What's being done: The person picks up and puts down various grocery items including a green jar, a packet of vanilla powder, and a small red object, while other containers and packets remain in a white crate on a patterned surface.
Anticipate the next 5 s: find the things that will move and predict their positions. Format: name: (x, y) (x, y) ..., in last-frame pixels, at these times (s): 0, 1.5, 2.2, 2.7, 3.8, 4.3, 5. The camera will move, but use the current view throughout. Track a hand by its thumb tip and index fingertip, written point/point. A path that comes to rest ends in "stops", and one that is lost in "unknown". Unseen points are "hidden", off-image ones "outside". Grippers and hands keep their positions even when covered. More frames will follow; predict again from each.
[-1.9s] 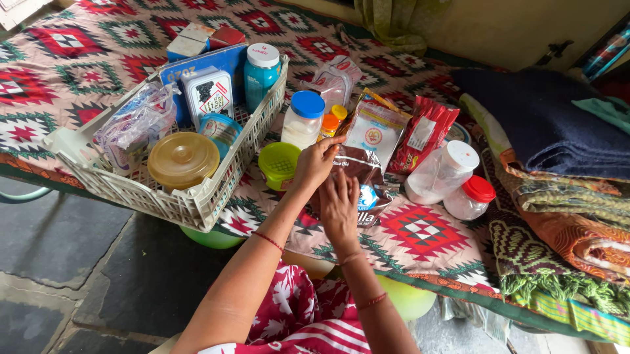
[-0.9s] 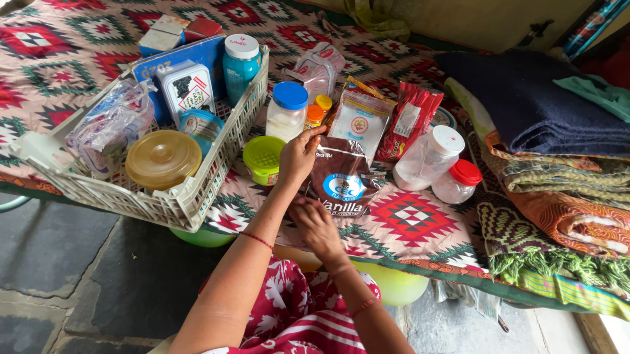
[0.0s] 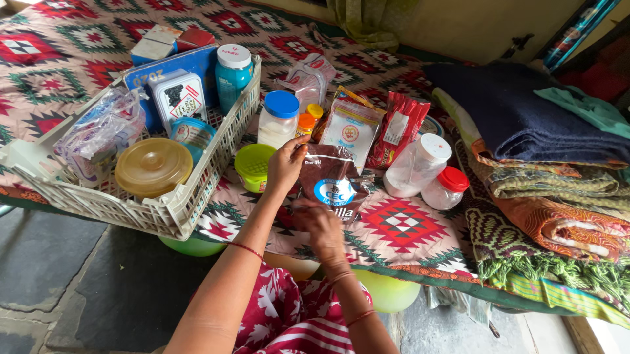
brown vanilla powder packet: (333, 184) (326, 184) (323, 183) (314, 185) (323, 184) (330, 182) (333, 188)
reddish-brown wiping cloth: (306, 213) (342, 209) (338, 197) (334, 176) (315, 155) (311, 181) (303, 203)
left hand: (306, 147)/(307, 137) (298, 150)/(295, 154) (298, 153)/(294, 158) (297, 153)/(296, 161) (296, 153)/(297, 162) (300, 150)/(301, 157) (305, 153)/(303, 161)
right hand: (307, 226)/(296, 216) (339, 219)/(352, 206) (335, 211)/(340, 195) (332, 191)/(340, 173) (311, 173)/(315, 154) (299, 198)/(299, 179) (304, 221)/(300, 197)

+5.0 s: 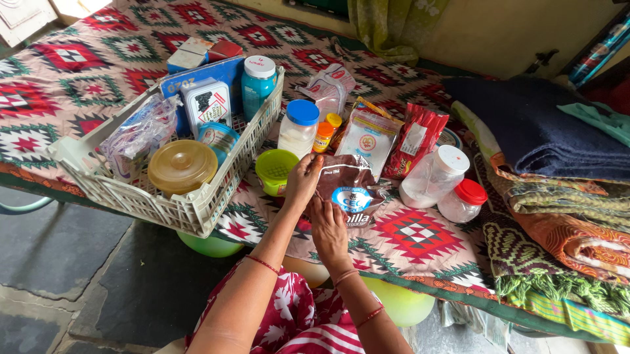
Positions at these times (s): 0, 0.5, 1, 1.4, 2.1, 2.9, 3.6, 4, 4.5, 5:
brown vanilla powder packet: (348, 191) (347, 190) (346, 189) (348, 183) (332, 183) (328, 182) (328, 182) (340, 182) (333, 181) (339, 180)
reddish-brown wiping cloth: (318, 205) (336, 230) (379, 214) (352, 203) (350, 174) (347, 168) (342, 176) (327, 171) (340, 153) (366, 194)
left hand: (321, 157)/(319, 165) (319, 157)/(318, 163) (327, 170)/(316, 169) (336, 177)/(316, 153) (349, 230)/(339, 197) (346, 230)/(338, 197) (344, 232)/(338, 202) (342, 229)/(340, 204) (343, 228)/(338, 197) (330, 223)/(338, 193)
right hand: (318, 222)/(315, 199) (343, 247)/(330, 224) (375, 215)/(376, 210) (348, 215)/(350, 200) (350, 193)/(351, 171) (348, 185)/(349, 162) (343, 196)/(340, 172) (330, 188)/(323, 169) (342, 173)/(338, 151) (360, 214)/(363, 194)

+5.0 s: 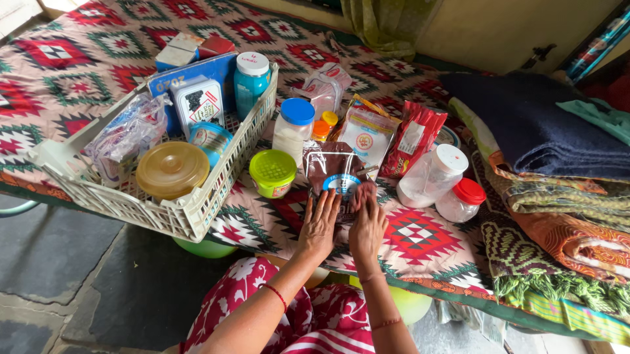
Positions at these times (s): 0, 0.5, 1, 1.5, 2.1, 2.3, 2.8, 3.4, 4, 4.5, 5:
brown vanilla powder packet: (337, 180) (338, 177) (341, 174) (336, 166) (336, 173) (339, 180) (349, 189) (347, 186) (359, 188) (355, 187) (359, 183)
reddish-brown wiping cloth: (365, 195) (361, 189) (364, 202) (372, 196) (381, 190) (377, 203) (378, 225) (376, 200) (340, 209) (345, 206) (348, 190)
left hand: (329, 224)/(336, 194) (333, 221)/(337, 193) (352, 204)/(341, 185) (362, 180)/(336, 189) (337, 210)/(336, 186) (333, 225)/(336, 198) (338, 205)/(331, 188) (339, 212)/(323, 183) (330, 224)/(330, 179) (338, 228)/(321, 182) (331, 221)/(330, 187)
right hand: (358, 214)/(362, 194) (355, 207)/(359, 188) (348, 209)/(361, 198) (312, 207)/(318, 185) (389, 189)/(387, 174) (378, 184)/(371, 186) (379, 200)/(369, 198) (385, 194)/(380, 187) (339, 226)/(339, 209) (344, 217)/(346, 201) (348, 201)/(350, 184)

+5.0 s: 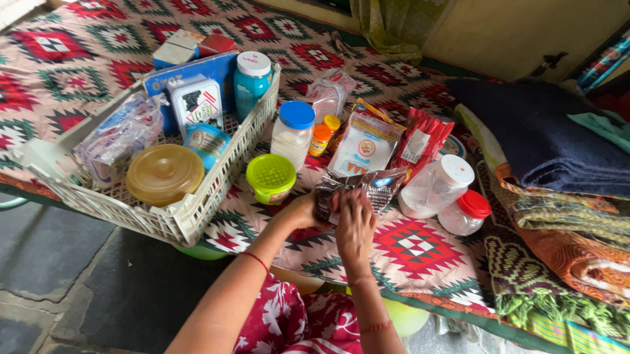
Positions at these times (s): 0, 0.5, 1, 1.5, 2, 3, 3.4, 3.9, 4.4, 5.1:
reddish-brown wiping cloth: (346, 201) (340, 195) (329, 200) (333, 206) (324, 229) (330, 224) (369, 229) (371, 211) (391, 176) (370, 176)
left hand: (328, 231)/(329, 195) (331, 225)/(320, 194) (322, 212)/(315, 191) (328, 221)/(320, 192) (308, 217)/(311, 191) (323, 183)/(315, 175) (342, 220)/(311, 174) (331, 225)/(321, 178) (331, 229)/(323, 186) (331, 230)/(322, 185)
right hand: (346, 211)/(348, 195) (335, 205)/(341, 185) (321, 215)/(322, 193) (326, 215)/(329, 194) (328, 246)/(319, 227) (320, 239)/(311, 219) (363, 236)/(354, 226) (359, 224)/(366, 206) (385, 191)/(389, 169) (361, 183)/(363, 172)

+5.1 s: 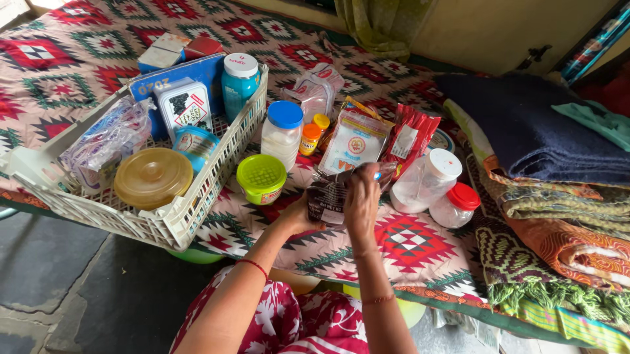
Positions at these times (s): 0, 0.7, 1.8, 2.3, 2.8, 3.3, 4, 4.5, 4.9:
brown vanilla powder packet: (341, 192) (345, 196) (344, 193) (348, 205) (350, 197) (351, 183) (353, 190) (345, 187) (341, 188)
reddish-brown wiping cloth: (360, 176) (378, 183) (381, 194) (384, 196) (373, 223) (372, 210) (366, 224) (353, 195) (359, 206)
left hand: (324, 231)/(314, 187) (324, 230)/(315, 190) (323, 229)/(313, 190) (312, 229)/(321, 204) (328, 223)/(311, 181) (340, 217)/(320, 178) (335, 228)/(323, 177) (324, 214)/(335, 190) (338, 228)/(342, 196)
right hand: (351, 183)/(353, 172) (370, 189)/(373, 181) (387, 186)/(388, 176) (390, 199)/(390, 188) (370, 228)/(375, 214) (375, 188)/(376, 189) (371, 217)/(371, 211) (339, 211)/(344, 192) (361, 191)/(360, 185)

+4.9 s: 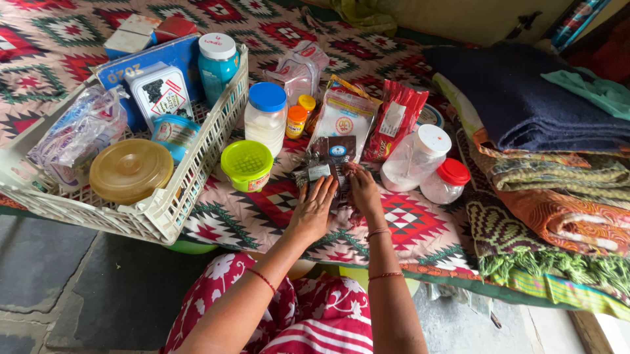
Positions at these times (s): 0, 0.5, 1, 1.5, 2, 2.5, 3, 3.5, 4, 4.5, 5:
reddish-brown wiping cloth: (351, 190) (367, 202) (396, 193) (385, 193) (391, 195) (387, 199) (404, 219) (386, 206) (396, 206) (396, 208) (403, 213)
left hand: (331, 214)/(333, 180) (329, 212)/(330, 177) (335, 209)/(332, 179) (372, 230)/(368, 221) (368, 224)/(370, 223) (333, 184)/(339, 190) (312, 194)/(320, 210) (318, 187)/(316, 159) (345, 197)/(337, 191) (351, 190)/(343, 189) (352, 219)/(353, 212)
right hand: (353, 174)/(352, 168) (353, 202)/(363, 201) (408, 181)/(391, 184) (403, 175)/(387, 180) (408, 179)/(397, 179) (412, 186)/(406, 182) (464, 202)/(470, 199) (416, 209)/(412, 206) (352, 216)/(356, 213) (348, 211)/(367, 198) (364, 225)/(362, 222)

